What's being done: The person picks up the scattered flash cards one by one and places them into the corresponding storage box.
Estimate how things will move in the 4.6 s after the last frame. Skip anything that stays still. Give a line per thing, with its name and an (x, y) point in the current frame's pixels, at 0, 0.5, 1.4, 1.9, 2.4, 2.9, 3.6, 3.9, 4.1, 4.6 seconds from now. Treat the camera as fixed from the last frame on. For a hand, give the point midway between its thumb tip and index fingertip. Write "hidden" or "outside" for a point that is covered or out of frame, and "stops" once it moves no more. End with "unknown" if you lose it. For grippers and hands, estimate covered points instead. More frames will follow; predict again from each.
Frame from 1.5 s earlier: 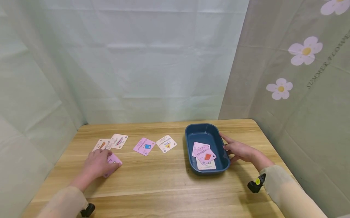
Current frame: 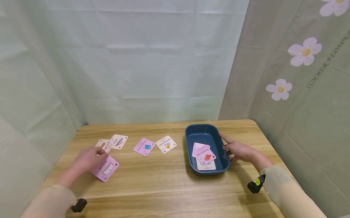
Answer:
pink "book" flash card: (106, 168) (106, 164) (116, 155) (120, 153) (125, 152) (131, 148) (137, 145) (140, 145) (142, 145) (148, 144)
left hand: (99, 156) (99, 152) (106, 145) (109, 143) (113, 143) (119, 139) (125, 136) (128, 136) (130, 136) (136, 136)

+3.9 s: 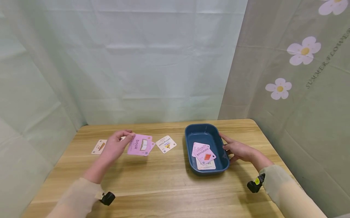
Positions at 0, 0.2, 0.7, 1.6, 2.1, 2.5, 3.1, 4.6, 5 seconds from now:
pink "book" flash card: (140, 145) (142, 145) (148, 144) (158, 142) (164, 141) (169, 140) (176, 140) (195, 142) (199, 143)
left hand: (127, 136) (130, 136) (136, 136) (145, 134) (151, 133) (156, 131) (163, 131) (181, 133) (186, 135)

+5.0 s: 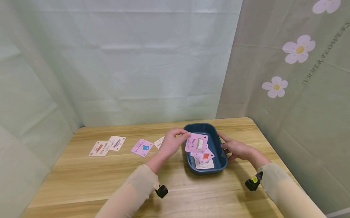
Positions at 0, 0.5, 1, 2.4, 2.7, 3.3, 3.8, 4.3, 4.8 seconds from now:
pink "book" flash card: (197, 143) (198, 148) (202, 151) (204, 156) (203, 160) stops
left hand: (184, 135) (187, 139) (193, 142) (197, 146) (196, 142) (196, 138) (196, 137) (195, 134) (187, 132)

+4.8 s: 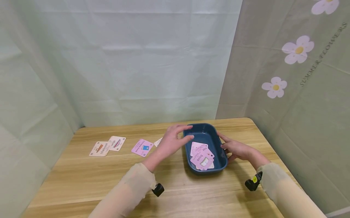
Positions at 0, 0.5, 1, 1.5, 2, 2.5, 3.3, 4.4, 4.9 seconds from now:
left hand: (187, 132) (176, 129) (162, 129) (151, 129) (144, 129) (138, 131) (135, 139) (138, 144) (140, 145)

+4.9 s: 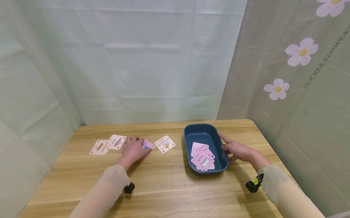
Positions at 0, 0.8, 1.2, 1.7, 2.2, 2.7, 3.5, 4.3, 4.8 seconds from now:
pink "Chinese book" flash card with blue picture: (146, 146) (146, 146) (145, 151) (142, 155) (138, 156) (136, 155) (137, 152) (138, 150) (140, 146)
left hand: (141, 144) (142, 146) (141, 145) (137, 145) (133, 144) (130, 144) (131, 141) (131, 139) (133, 137)

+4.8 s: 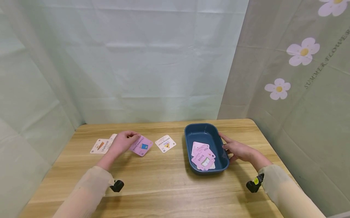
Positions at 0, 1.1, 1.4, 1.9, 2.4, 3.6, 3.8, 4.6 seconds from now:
pink "Chinese book" flash card with blue picture: (141, 145) (149, 140) (152, 138) (160, 136) (166, 135) (185, 131) (189, 130) (197, 132)
left hand: (133, 136) (136, 131) (139, 129) (146, 128) (152, 127) (172, 122) (176, 121) (186, 122)

